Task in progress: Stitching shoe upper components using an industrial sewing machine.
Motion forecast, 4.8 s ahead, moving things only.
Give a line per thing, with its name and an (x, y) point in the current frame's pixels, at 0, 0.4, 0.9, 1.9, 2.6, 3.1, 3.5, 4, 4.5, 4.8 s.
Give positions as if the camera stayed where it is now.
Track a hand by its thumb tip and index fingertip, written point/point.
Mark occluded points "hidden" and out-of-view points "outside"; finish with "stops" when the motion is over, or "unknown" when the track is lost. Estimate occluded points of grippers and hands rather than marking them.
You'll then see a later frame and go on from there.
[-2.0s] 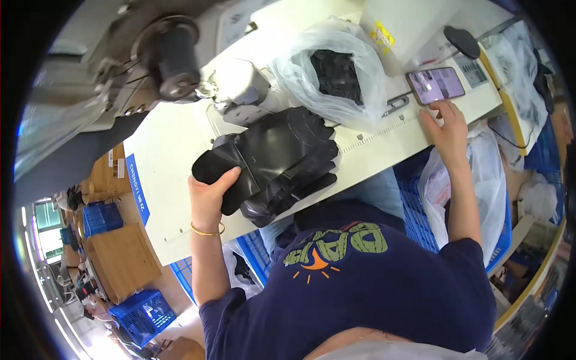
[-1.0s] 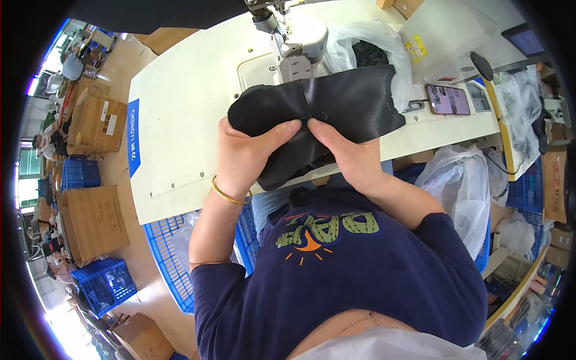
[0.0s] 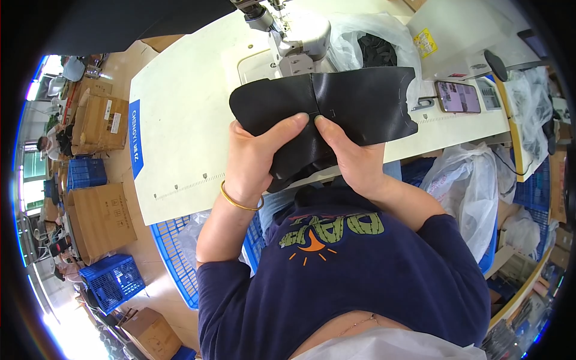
black leather shoe upper piece: (318, 110) (311, 104) (298, 76) (295, 42) (295, 42) (293, 39) (293, 35) (292, 41) (294, 86) (292, 90)
small black strap tab: (312, 116) (306, 110) (290, 79) (282, 38) (282, 38) (282, 37) (279, 36) (273, 39) (297, 88) (296, 93)
left hand: (301, 119)/(298, 105) (296, 108)/(291, 96) (280, 80)/(279, 70) (269, 38)/(271, 34) (268, 37)/(271, 34) (267, 36)/(271, 31) (263, 32)/(268, 30) (259, 58)/(269, 52) (284, 95)/(282, 76) (288, 101)/(282, 79)
right hand: (321, 124)/(322, 109) (346, 101)/(340, 101) (343, 71)/(337, 65) (331, 26)/(322, 43) (331, 25)/(320, 34) (328, 24)/(319, 36) (327, 25)/(316, 36) (327, 35)/(319, 43) (316, 92)/(314, 82) (314, 97)/(313, 85)

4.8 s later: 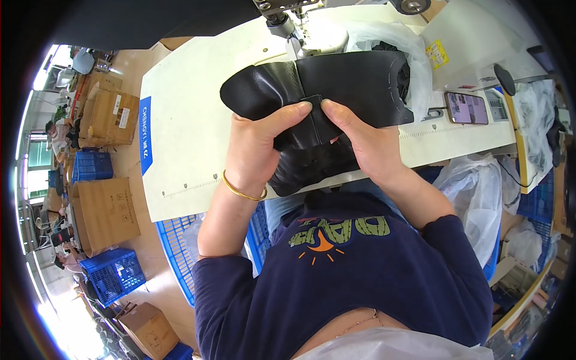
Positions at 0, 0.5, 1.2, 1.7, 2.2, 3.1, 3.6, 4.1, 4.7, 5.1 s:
black leather shoe upper piece: (309, 97) (310, 97) (300, 86) (306, 46) (309, 44) (309, 46) (304, 47) (218, 126) stops
black leather shoe upper piece: (313, 158) (313, 158) (313, 158) (313, 158) (313, 158) (313, 158) (313, 158) (313, 158) (307, 126) (296, 129)
small black strap tab: (313, 101) (314, 100) (307, 94) (297, 43) (299, 43) (299, 45) (293, 44) (219, 125) stops
small black strap tab: hidden hidden hidden hidden hidden hidden hidden hidden (389, 79) (365, 76)
left hand: (305, 108)/(299, 87) (302, 104)/(293, 85) (299, 99)/(292, 78) (287, 46)/(290, 42) (289, 45)/(287, 38) (284, 44)/(285, 38) (245, 41)/(258, 33) (203, 131)/(188, 123) (286, 135)/(256, 117) (286, 125)/(269, 118)
right hand: (330, 105)/(329, 93) (328, 102)/(331, 89) (349, 86)/(339, 88) (358, 40)/(344, 50) (356, 40)/(340, 46) (352, 38)/(336, 43) (355, 40)/(339, 59) (370, 102)/(375, 88) (390, 83)/(395, 80) (376, 77)/(372, 80)

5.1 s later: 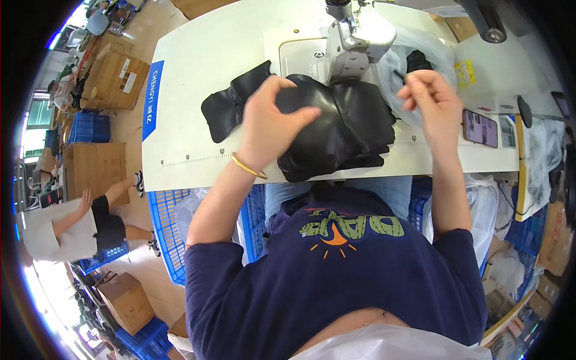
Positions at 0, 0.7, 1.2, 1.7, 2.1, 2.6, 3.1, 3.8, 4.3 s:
black leather shoe upper piece: (331, 112) (337, 112) (345, 106) (366, 108) (368, 103) (369, 100) (362, 59) (364, 37) (365, 38)
small black strap tab: (400, 76) (329, 104) (336, 107) (357, 114) (351, 110) (359, 108) (348, 58) (347, 31) (348, 31)
left hand: (312, 108)/(295, 97) (325, 106)/(325, 107) (328, 108)/(325, 93) (347, 116)/(343, 97) (334, 103)/(330, 88) (347, 109)/(344, 90) (339, 57)/(336, 44) (338, 25)/(337, 20) (337, 25)/(338, 21)
right hand: (410, 80)/(405, 82) (335, 105)/(344, 114) (376, 138)/(372, 143) (366, 116)/(365, 102) (367, 116)/(365, 100) (374, 117)/(375, 94) (402, 66)/(399, 58) (399, 36)/(394, 36) (399, 37)/(395, 33)

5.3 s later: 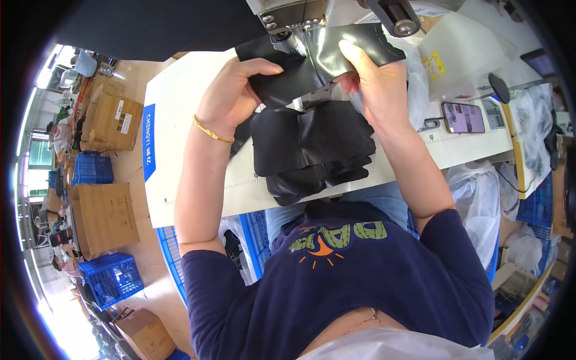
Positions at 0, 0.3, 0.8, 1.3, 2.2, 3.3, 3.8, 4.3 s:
black leather shoe upper piece: (313, 65) (315, 99) (313, 113) (311, 117) (312, 115) (310, 60) stops
small black strap tab: (294, 63) (301, 104) (316, 116) (316, 122) (317, 117) (302, 59) stops
left hand: (272, 63)/(280, 60) (290, 104)/(294, 95) (308, 125)/(304, 99) (305, 127)/(300, 101) (306, 124)/(298, 104) (292, 56)/(290, 51) stops
right hand: (347, 48)/(341, 55) (347, 96)/(344, 87) (332, 116)/(329, 107) (331, 121)/(329, 107) (329, 118)/(324, 107) (356, 54)/(345, 51) stops

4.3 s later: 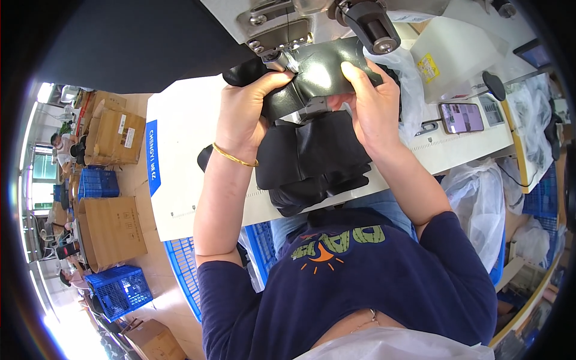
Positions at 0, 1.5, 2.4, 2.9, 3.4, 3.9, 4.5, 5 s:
black leather shoe upper piece: (301, 76) (217, 150) stops
black leather shoe upper piece: (304, 149) (304, 149) (298, 153) (300, 154) (314, 157) (320, 145) stops
small black strap tab: (294, 75) hidden (217, 149) stops
small black strap tab: hidden hidden (302, 145) (301, 151) (313, 159) (322, 149) stops
left hand: (285, 74)/(281, 67) (262, 140)/(240, 131) (284, 151)/(289, 152) (296, 154)/(297, 151) (302, 160)/(300, 144) (311, 157)/(304, 143) (315, 156)/(308, 141) (314, 153)/(304, 138)
right hand: (348, 64)/(335, 63) (381, 91)/(384, 90) (308, 146)/(303, 143) (307, 152)/(311, 154) (343, 169)/(336, 165) (333, 152)/(329, 134) stops

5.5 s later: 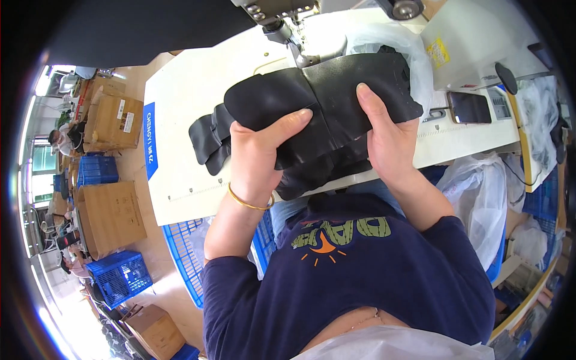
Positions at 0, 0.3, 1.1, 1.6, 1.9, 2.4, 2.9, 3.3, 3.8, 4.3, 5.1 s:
black leather shoe upper piece: (319, 106) (314, 80) (313, 58) (313, 58) (312, 54) (312, 57) (317, 94) (317, 110) (314, 112) (315, 111) (307, 62)
small black strap tab: (314, 111) (308, 83) (300, 52) (301, 52) (297, 49) (290, 52) (304, 102) (320, 113) (319, 115) (320, 113) (300, 53)
left hand: (305, 114)/(298, 96) (298, 88)/(295, 72) (289, 50)/(287, 43) (289, 52)/(288, 44) (286, 49)/(287, 42) (268, 49)/(276, 45) (293, 109)/(301, 92) (311, 121)/(303, 98) (312, 122)/(303, 98) (309, 118)/(302, 99) (289, 54)/(289, 47)
right hand: (368, 86)/(364, 80) (356, 56)/(352, 66) (343, 31)/(345, 34) (347, 31)/(343, 38) (345, 29)/(342, 40) (346, 30)/(343, 43) (348, 85)/(346, 84) (333, 116)/(330, 102) (332, 117)/(328, 103) (331, 118)/(328, 101) (348, 42)/(339, 61)

